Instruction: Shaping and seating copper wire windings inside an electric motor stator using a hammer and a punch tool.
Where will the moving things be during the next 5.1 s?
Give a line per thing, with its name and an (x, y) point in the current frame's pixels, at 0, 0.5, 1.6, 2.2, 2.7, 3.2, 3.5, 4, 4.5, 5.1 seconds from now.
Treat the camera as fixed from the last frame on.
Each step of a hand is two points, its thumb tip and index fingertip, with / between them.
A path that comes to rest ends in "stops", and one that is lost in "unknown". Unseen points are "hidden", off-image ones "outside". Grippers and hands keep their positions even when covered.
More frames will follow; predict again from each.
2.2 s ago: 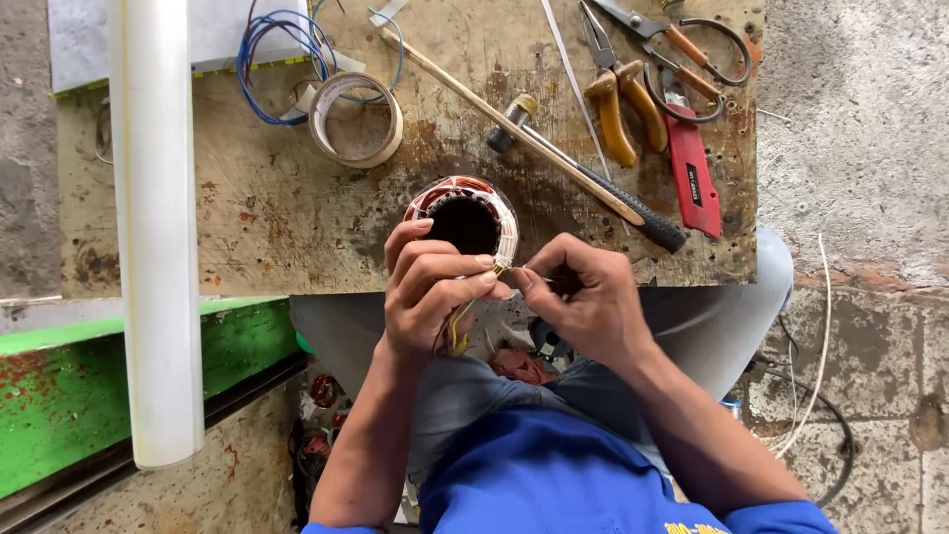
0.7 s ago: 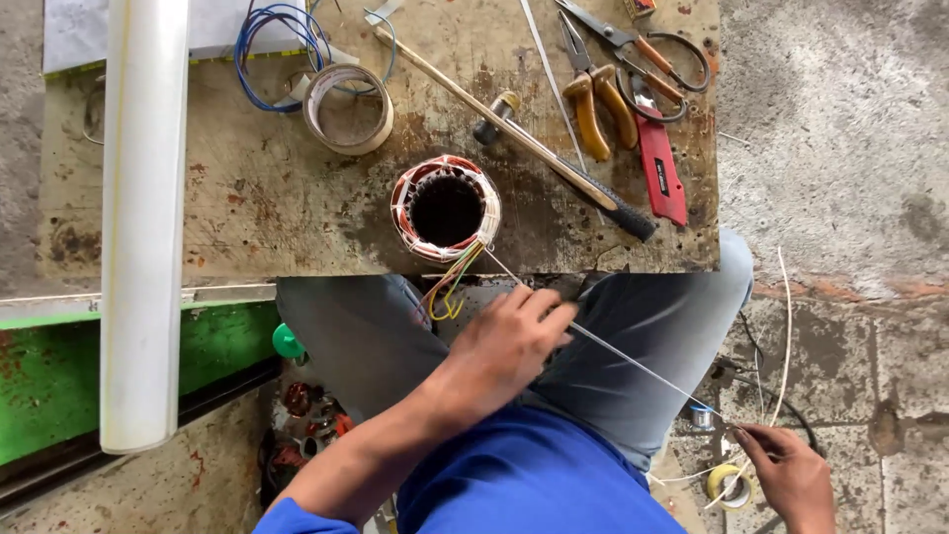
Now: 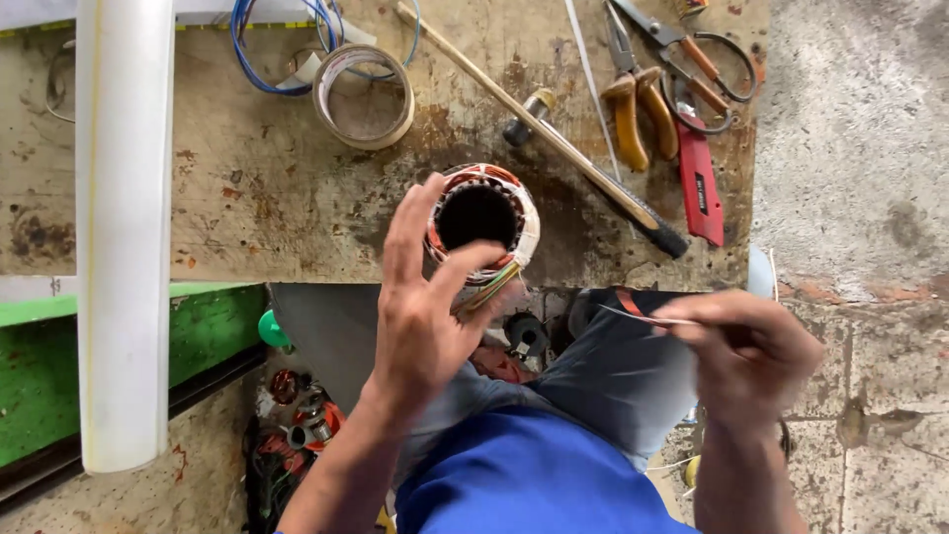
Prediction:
white lacing string: (630, 316) (552, 277) (519, 248) (546, 223) (681, 204) (660, 294) (514, 351) (512, 342) (547, 352) (594, 345)
copper wire lacing needle: (629, 303) (525, 274) hidden (646, 215) hidden hidden hidden hidden hidden hidden
left hand: (516, 285)/(494, 244) (467, 273)/(460, 245) (484, 175)/(487, 164) (502, 321)/(489, 325) (509, 338)/(514, 337) (509, 368)/(528, 361) (516, 392)/(541, 386) (535, 396)/(554, 402) (564, 399)/(570, 389) (665, 425)/(674, 449)
right hand: (678, 332)/(705, 317) (571, 285)/(589, 266) (526, 253)/(536, 220) (605, 194)/(607, 187) unknown

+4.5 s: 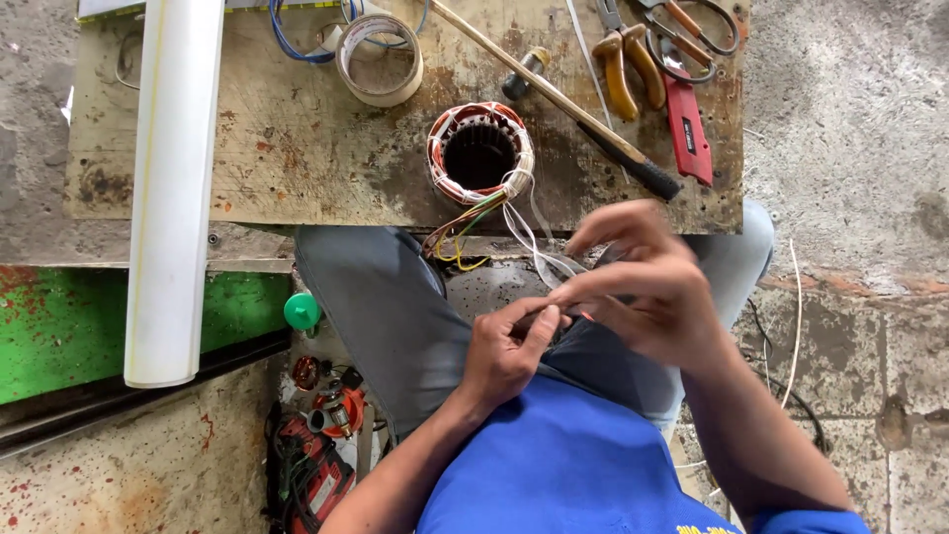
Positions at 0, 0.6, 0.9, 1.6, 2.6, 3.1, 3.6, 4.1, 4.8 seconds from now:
white lacing string: (534, 249) (590, 281) (548, 229) (517, 194) (532, 219) (545, 183) (537, 213) (650, 315) (641, 317)
left hand: (555, 309)/(562, 305) (651, 328)/(663, 357) (639, 347)/(644, 346) (520, 201)/(513, 145) (524, 166)/(526, 158) (531, 181)/(526, 169) (531, 179)/(523, 169) (561, 269)/(573, 241) (570, 293)/(578, 291)
right hand: (569, 305)/(558, 297) (727, 388)/(725, 370) (588, 266)/(573, 222) (533, 205)/(530, 201) (551, 230)/(565, 274) (551, 204)/(596, 254) (549, 221)/(582, 257) (781, 408)/(758, 402) (833, 359)/(837, 337)

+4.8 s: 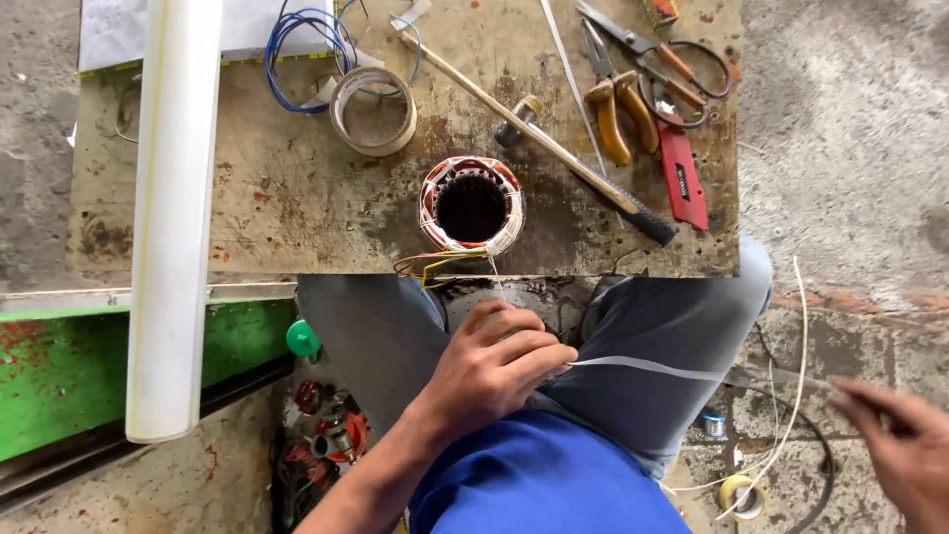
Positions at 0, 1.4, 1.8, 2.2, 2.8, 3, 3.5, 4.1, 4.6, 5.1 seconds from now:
white lacing string: (638, 363) (491, 235) (497, 241) (500, 259) (513, 292) (510, 295) (566, 311) (545, 306) (522, 270) (542, 249)
left hand: (562, 355)/(570, 353) (486, 186)/(478, 186) (466, 263)/(465, 277) (522, 292)/(500, 272) (538, 335)/(535, 325) (549, 356)/(549, 337) (521, 395)/(497, 369) (609, 384)/(620, 394) (511, 343)/(514, 328) (492, 267)/(538, 211)
right hand: (834, 402)/(839, 378) (502, 276)/(502, 247) (461, 188)/(460, 177) (530, 173)/(510, 181) (523, 290)/(517, 283) (524, 323)/(515, 287) (605, 421)/(618, 399) (640, 394)/(642, 362) (551, 283)/(519, 301) (514, 259)/(519, 245)

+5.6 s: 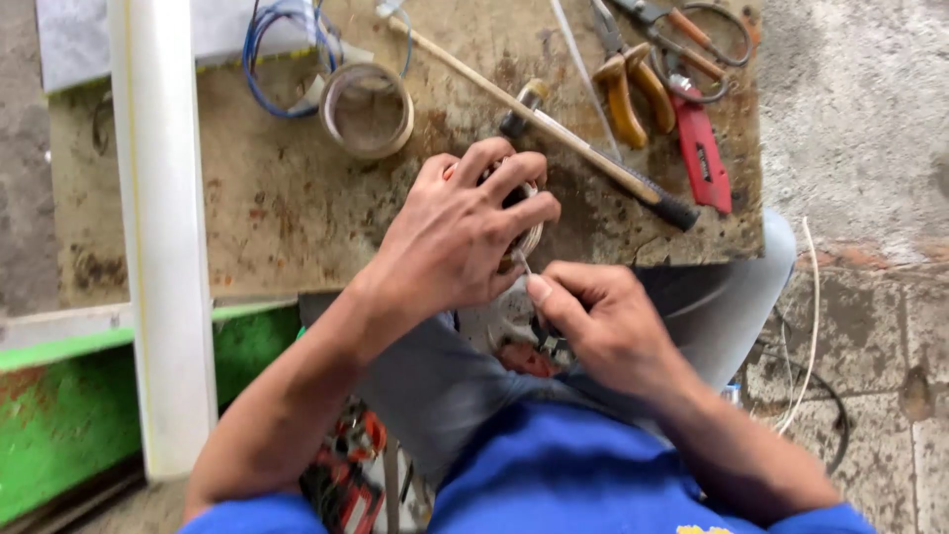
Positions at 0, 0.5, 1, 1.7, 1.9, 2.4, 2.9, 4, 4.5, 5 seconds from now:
copper-wound motor stator: (494, 211) (492, 212) (495, 211) (497, 217) (492, 223) (492, 231) (493, 226) (490, 218) (498, 223) (497, 215)
white lacing string: (526, 267) (522, 260) (531, 265) (543, 267) (560, 288) (524, 283) (522, 277) (528, 269) (539, 290) (560, 300)
left hand: (525, 265)/(549, 205) (521, 264)/(549, 207) (530, 261)/(553, 201) (544, 274)/(571, 203) (543, 312)/(535, 258) (499, 296)/(519, 251) (510, 277)/(520, 252) (513, 273)/(513, 249) (521, 277)/(519, 255) (559, 302)/(574, 286)
right hand: (531, 284)/(565, 326) (529, 264)/(562, 303) (539, 270)/(568, 317) (577, 276)/(555, 302) (654, 292)/(620, 296) (509, 281)/(538, 272) (516, 286)/(534, 277) (541, 278)/(542, 271) (545, 302)/(536, 308) (593, 334)/(582, 330)

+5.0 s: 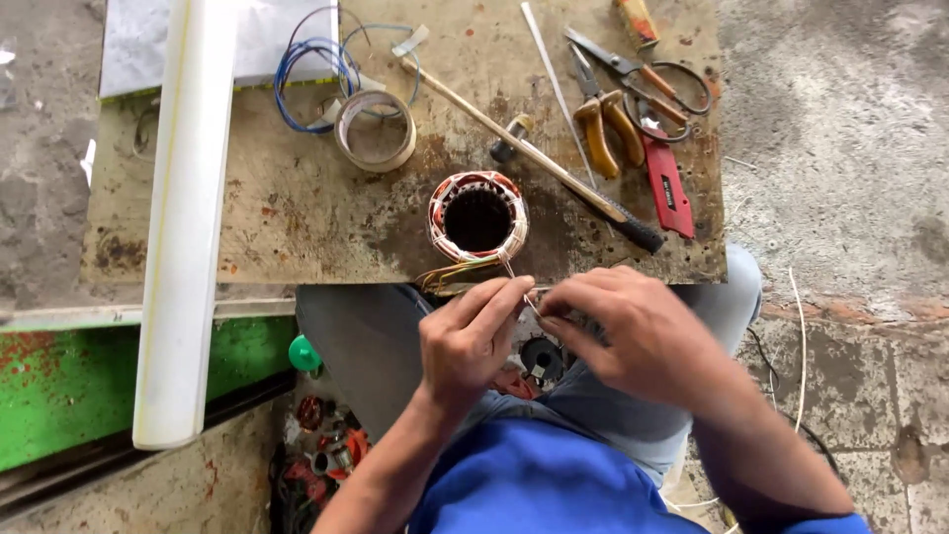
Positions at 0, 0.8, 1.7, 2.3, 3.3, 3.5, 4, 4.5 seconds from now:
white lacing string: (522, 292) (505, 281) (496, 280) (502, 284) (498, 304) (493, 310) (477, 314) (446, 311)
orange cigarette lighter: (638, 21) (655, 25) (523, 283) (517, 281) (511, 277) (512, 276) (511, 274) (557, 283)
left hand: (522, 295)/(535, 280) (524, 315)/(526, 304) (520, 309)/(525, 306) (524, 313)/(531, 309) (518, 336)/(532, 327) (514, 344)/(528, 336) (489, 335)/(503, 332) (464, 327)/(476, 325)
right hand: (549, 323)/(539, 320) (643, 49)/(631, 37) (539, 288)/(506, 285) (537, 279)/(514, 268) (516, 274)/(477, 300) (528, 268)/(490, 302) (519, 271)/(485, 302) (508, 281)/(539, 237)

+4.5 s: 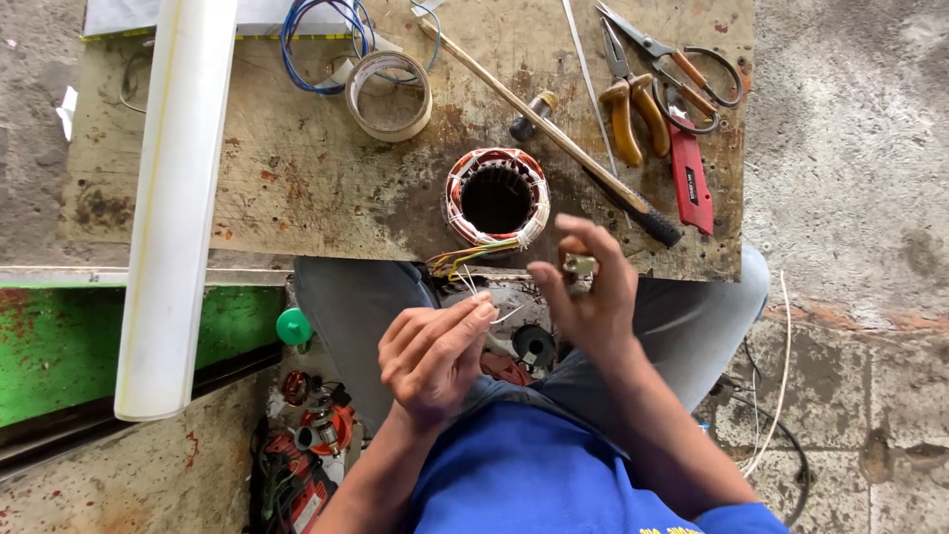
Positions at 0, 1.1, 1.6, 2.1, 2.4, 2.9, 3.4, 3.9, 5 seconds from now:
white lacing string: (477, 294) (257, 126) (300, 11) (266, 54) stops
orange cigarette lighter: (578, 270) (575, 336) (570, 292) (557, 285) (584, 274) (565, 245) (555, 239) (555, 242) (606, 214)
left hand: (488, 312)/(500, 310) (47, 30)/(34, 41) (353, 109)/(375, 52) (507, 264)/(496, 235) (513, 255)/(499, 237) (509, 254)/(512, 238) (507, 253)/(511, 236) (498, 246)/(511, 237) (534, 242)/(514, 232)
right hand: (528, 265)/(565, 221) (540, 350)/(529, 331) (532, 283)/(551, 262) (527, 250)/(535, 250) (537, 253)/(536, 248) (568, 253)/(574, 238) (559, 256)/(575, 245) (559, 253)/(575, 248) (616, 223)/(624, 189)

